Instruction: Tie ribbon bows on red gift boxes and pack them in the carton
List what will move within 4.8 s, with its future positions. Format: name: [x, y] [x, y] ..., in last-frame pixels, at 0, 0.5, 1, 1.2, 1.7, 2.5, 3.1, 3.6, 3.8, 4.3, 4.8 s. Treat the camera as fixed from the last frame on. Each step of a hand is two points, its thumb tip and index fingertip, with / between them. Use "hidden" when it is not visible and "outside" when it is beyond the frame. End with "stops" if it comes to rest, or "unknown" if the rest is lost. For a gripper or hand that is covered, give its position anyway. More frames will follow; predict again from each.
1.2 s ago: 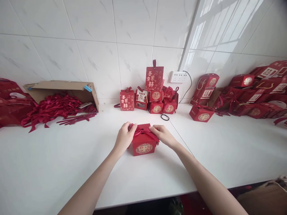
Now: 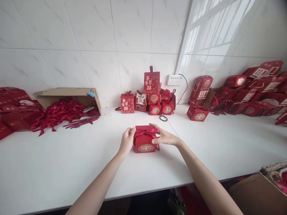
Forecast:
red gift box with ribbon bow and cord handle: [145, 140] [161, 149] [207, 173] [257, 197] outside hidden hidden hidden hidden hidden hidden
left hand: [136, 127]/[135, 135] [155, 160]/[154, 163] [193, 179]/[195, 186] [184, 141]/[179, 145] [190, 150]/[184, 152] unknown
right hand: [150, 142]/[148, 124] [165, 164]/[173, 136] [206, 193]/[238, 165] outside/[261, 182] outside unknown

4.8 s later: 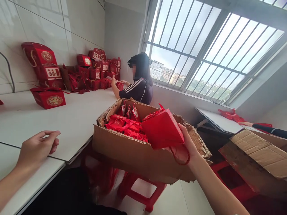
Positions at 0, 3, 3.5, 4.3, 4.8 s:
red petal-top gift box with ribbon: [49, 98] [49, 98] [49, 98] [8, 108] outside
left hand: [64, 131]/[58, 136] [67, 141]/[66, 147] unknown

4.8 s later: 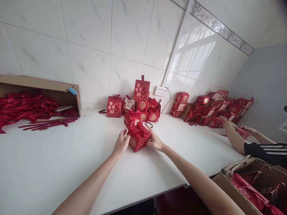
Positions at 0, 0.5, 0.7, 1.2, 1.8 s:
left hand: [129, 134]/[128, 130] [126, 132]/[126, 129] [128, 133]/[129, 129] [132, 140]/[131, 129] [132, 140]/[131, 130]
right hand: [146, 143]/[146, 125] [142, 134]/[140, 131] [144, 136]/[139, 129] [147, 139]/[141, 128] [147, 137]/[140, 128]

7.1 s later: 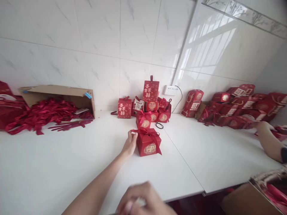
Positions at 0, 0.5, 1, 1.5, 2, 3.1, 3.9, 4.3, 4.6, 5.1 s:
red petal-top gift box with ribbon: [148, 143] [149, 145] [159, 148] [173, 160] [178, 173] [168, 181] [169, 182] [171, 181] [166, 178] [169, 181]
left hand: [136, 132]/[136, 132] [140, 137]/[134, 145] [112, 125]/[109, 128] [164, 93]/[170, 99] [164, 96]/[172, 102] [151, 171]/[141, 176] [156, 187]/[145, 187] [157, 176]/[148, 178] [155, 177]/[147, 167] [157, 169]/[150, 170]
right hand: [124, 202]/[116, 211] [164, 135]/[165, 144] [204, 132]/[209, 140] [202, 98]/[184, 104] [208, 102]/[192, 108] [197, 183]/[209, 198] [174, 166]/[177, 171] [181, 179]/[187, 184] [217, 136]/[243, 120] [175, 164]/[182, 177]

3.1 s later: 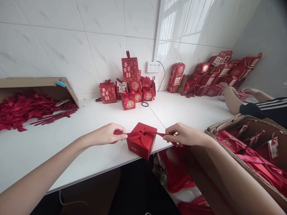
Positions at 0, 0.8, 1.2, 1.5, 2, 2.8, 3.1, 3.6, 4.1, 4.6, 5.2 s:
left hand: [128, 138]/[122, 143] [131, 146]/[126, 149] [132, 139]/[127, 143] [134, 141]/[128, 137] [134, 135]/[130, 138] [133, 139]/[129, 148] [133, 139]/[131, 150] [134, 139]/[131, 150] [133, 134]/[127, 142] [138, 136]/[133, 142] [136, 127]/[137, 130]
right hand: [162, 137]/[171, 145] [148, 131]/[153, 134] [152, 138]/[159, 141] [177, 101]/[196, 82] [150, 129]/[156, 138] [157, 138]/[163, 140] [156, 135]/[163, 142] [156, 137]/[161, 143] [155, 128]/[155, 135] [142, 130]/[137, 133] [141, 127]/[141, 131]

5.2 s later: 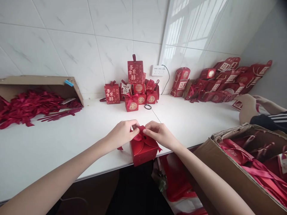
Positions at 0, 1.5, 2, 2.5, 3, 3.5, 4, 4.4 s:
left hand: [139, 129]/[139, 133] [140, 145]/[139, 133] [135, 131]/[141, 136] [143, 127]/[145, 128] [139, 134]/[140, 136] [144, 140]/[141, 140] [143, 137]/[145, 140] [140, 131]/[145, 138]
right hand: [143, 130]/[143, 134] [141, 133]/[143, 135] [141, 134]/[140, 136] [143, 139]/[140, 144] [141, 137]/[141, 139] [143, 136]/[146, 137] [145, 135]/[145, 137] [147, 133]/[147, 134]

